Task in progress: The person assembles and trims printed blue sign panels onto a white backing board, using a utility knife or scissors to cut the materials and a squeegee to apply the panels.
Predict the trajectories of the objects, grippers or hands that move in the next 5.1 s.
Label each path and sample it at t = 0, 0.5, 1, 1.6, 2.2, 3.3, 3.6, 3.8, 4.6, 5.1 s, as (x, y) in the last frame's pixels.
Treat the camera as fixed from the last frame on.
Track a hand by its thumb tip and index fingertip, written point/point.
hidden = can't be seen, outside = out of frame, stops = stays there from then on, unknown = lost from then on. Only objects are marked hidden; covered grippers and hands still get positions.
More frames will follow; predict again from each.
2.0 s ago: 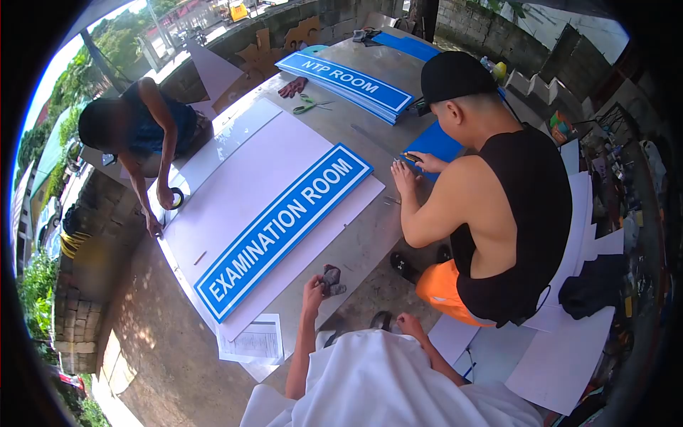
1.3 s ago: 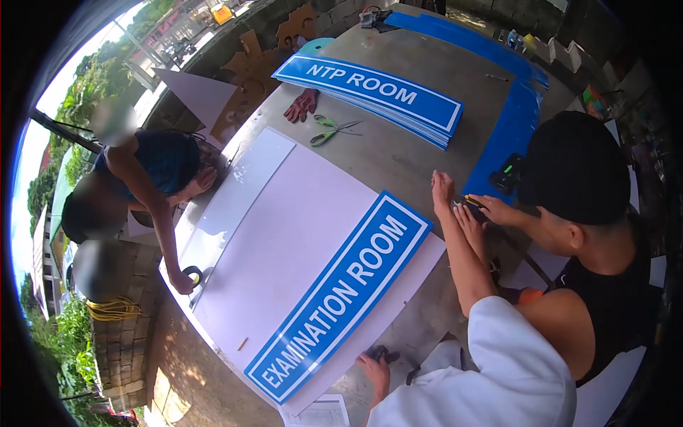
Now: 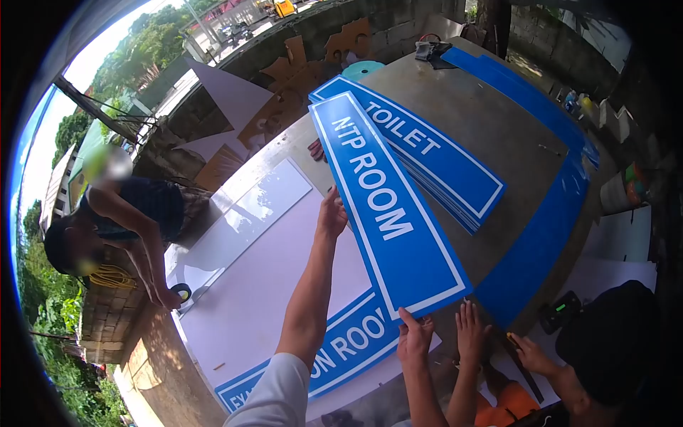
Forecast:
blue NTP ROOM sign: (377, 184) (344, 194) (243, 420) (302, 389) (312, 373) (308, 367) (310, 366) (316, 358) (297, 368) (297, 368)
dark gray glove with orange cuff: (341, 418) (341, 418) (341, 418) (341, 418) (341, 418) (341, 418) (341, 418) (341, 418) (254, 414) (232, 401)
left hand: (332, 186)/(346, 187) (322, 236)/(316, 221) outside (314, 413)/(312, 405) (320, 395)/(318, 388) (324, 390)/(328, 388) (322, 392)/(330, 390) (323, 398)/(331, 394) (247, 426)/(237, 422) (233, 416)/(225, 409)
right hand: (402, 311)/(414, 301) (381, 358)/(386, 343) (407, 342)/(397, 335) (406, 315)/(421, 309) (407, 303)/(422, 296) (405, 301)/(420, 295) (406, 300)/(421, 294) (407, 299)/(422, 293) (322, 399)/(322, 383) (309, 418)/(298, 401)

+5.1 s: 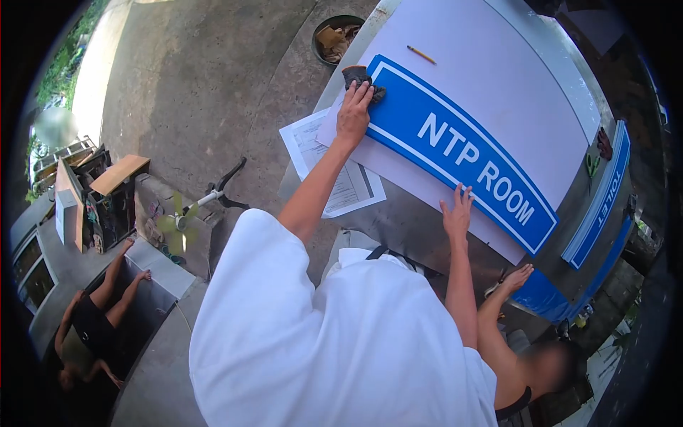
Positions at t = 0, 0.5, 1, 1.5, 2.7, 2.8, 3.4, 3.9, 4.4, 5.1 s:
dark gray glove with orange cuff: (362, 83) (376, 78) (354, 100) (347, 113) (405, 202) (405, 202) (405, 202) (405, 202) (423, 215) (496, 173)
left hand: (363, 104)/(373, 89) (377, 94)/(384, 78) (351, 125)/(349, 100) (340, 124)/(345, 113) (383, 97)/(387, 58) (383, 97)/(386, 60) (383, 93)/(386, 60) (393, 93)/(397, 57) (428, 228)/(434, 217) (511, 196)/(514, 184)
right hand: (442, 205)/(461, 187) (443, 204)/(460, 182) (440, 201)/(459, 180) (438, 205)/(459, 183) (457, 175)/(427, 173) (457, 175)/(427, 172) (448, 176)/(422, 167) (440, 187)/(433, 177) (444, 252)/(442, 246) (491, 248)/(495, 245)

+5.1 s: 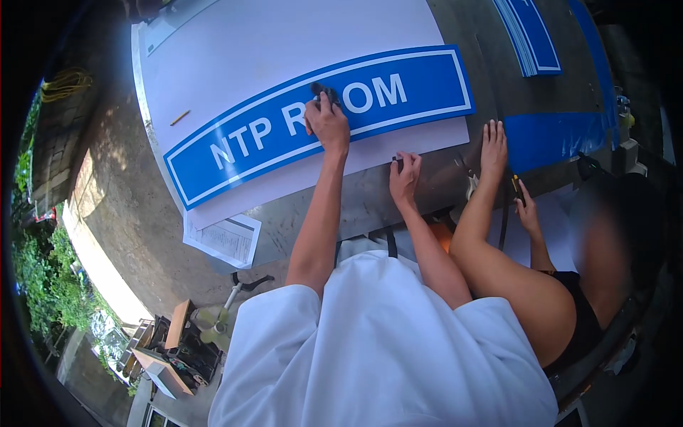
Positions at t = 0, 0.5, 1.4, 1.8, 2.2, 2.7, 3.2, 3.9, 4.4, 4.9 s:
dark gray glove with orange cuff: (323, 97) (405, 94) (470, 95) (464, 100) (458, 87) (441, 83) (451, 86) (463, 187) (331, 180) (291, 264)
left hand: (334, 105)/(323, 93) (411, 92)/(408, 79) (476, 86)/(475, 78) (473, 104)/(475, 95) (472, 84)/(472, 74) (457, 83)/(457, 79) (468, 85)/(468, 82) (474, 192)/(477, 190) (352, 176)/(347, 173) (269, 267)/(283, 264)
right hand: (396, 162)/(400, 153) (395, 136)/(411, 120) (390, 135)/(411, 122) (392, 135)/(413, 124) (393, 134)/(414, 122) (401, 134)/(420, 121) (400, 134)/(420, 121) (402, 134)/(423, 121) (407, 142)/(432, 127) (432, 252)/(434, 247)

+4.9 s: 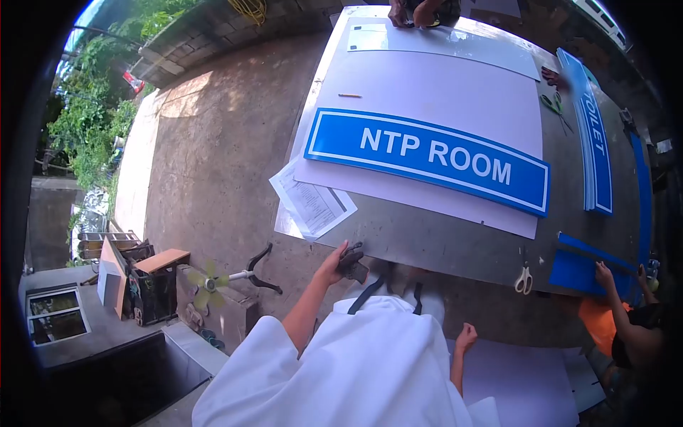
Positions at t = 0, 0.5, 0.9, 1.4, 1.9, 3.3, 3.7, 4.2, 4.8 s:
blue TOILET sign: (592, 112) (592, 112) (592, 112) (600, 127) (594, 127) (600, 168) (571, 174) (453, 220) (439, 166)
dark gray glove with orange cuff: (351, 263) (386, 270) (411, 233) (465, 239) (482, 222) hidden hidden hidden (485, 229)
left hand: (347, 241)/(358, 249) (392, 263)/(396, 261) (422, 225)/(422, 223) (480, 240)/(471, 230) (502, 227)/(488, 209) (604, 161)/(598, 145) (580, 188)/(570, 167) (444, 249)/(441, 225) (432, 187)/(429, 174)
right hand: (467, 323)/(469, 322) (420, 330)/(423, 332) (506, 299)/(503, 299) (611, 206)/(603, 223) (599, 206)/(597, 213) (577, 291)/(577, 292) (590, 306)/(590, 299) (560, 268)/(562, 263) (551, 205)/(550, 200)

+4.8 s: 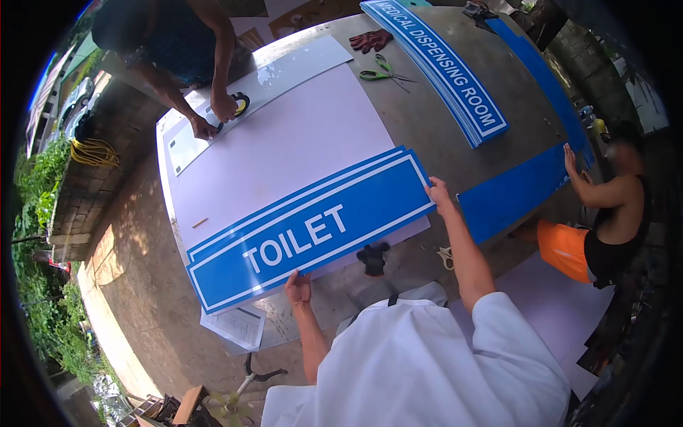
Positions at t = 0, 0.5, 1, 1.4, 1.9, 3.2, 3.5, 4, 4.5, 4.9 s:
dark gray glove with orange cuff: (372, 257) (372, 257) (372, 257) (372, 257) (372, 257) (372, 257) (378, 253) (241, 276) (283, 213) (252, 233)
left hand: (296, 271)/(288, 258) (292, 261)/(286, 253) (291, 255)/(290, 256) (295, 259)/(294, 263) (208, 284)/(199, 291) (222, 269)/(215, 276) (387, 270)/(375, 251) (245, 273)/(237, 274) (299, 211)/(282, 205) (267, 227)/(256, 220)
right hand: (425, 187)/(423, 181) (416, 181)/(416, 175) (413, 182)/(414, 176) (416, 181)/(420, 175) (418, 181)/(426, 175) (403, 204)/(420, 190) (384, 238)/(388, 216) (382, 233)/(385, 214) (377, 233)/(384, 215) (374, 234)/(385, 215)

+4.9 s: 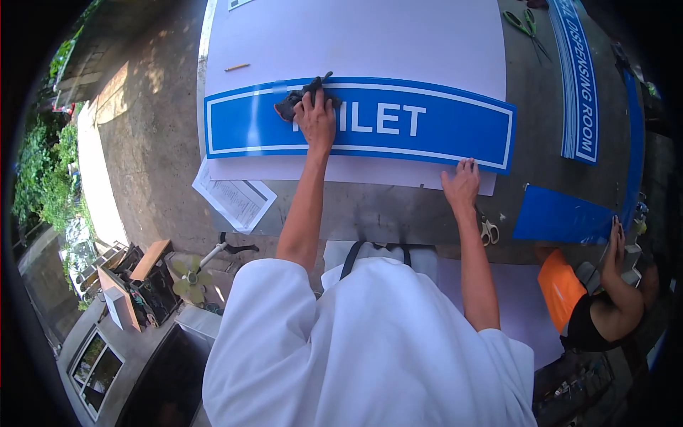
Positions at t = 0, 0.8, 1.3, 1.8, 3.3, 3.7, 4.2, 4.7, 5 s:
dark gray glove with orange cuff: (303, 99) (402, 95) (400, 104) (390, 107) (347, 145) (298, 156) (202, 162) (219, 137) (210, 117)
left hand: (330, 101)/(320, 88) (413, 111)/(413, 95) (409, 118)/(409, 107) (401, 117)/(401, 98) (347, 154)/(337, 132) (299, 167)/(291, 144) (203, 169)/(192, 162) (215, 148)/(209, 138) (208, 124)/(204, 119)
right hand: (445, 173)/(465, 159) (453, 183)/(465, 160) (450, 182)/(464, 159) (452, 184)/(465, 159) (437, 237)/(446, 222) (415, 229)/(429, 214) (422, 226)/(437, 212) (422, 237)/(437, 225) (417, 252)/(428, 244)

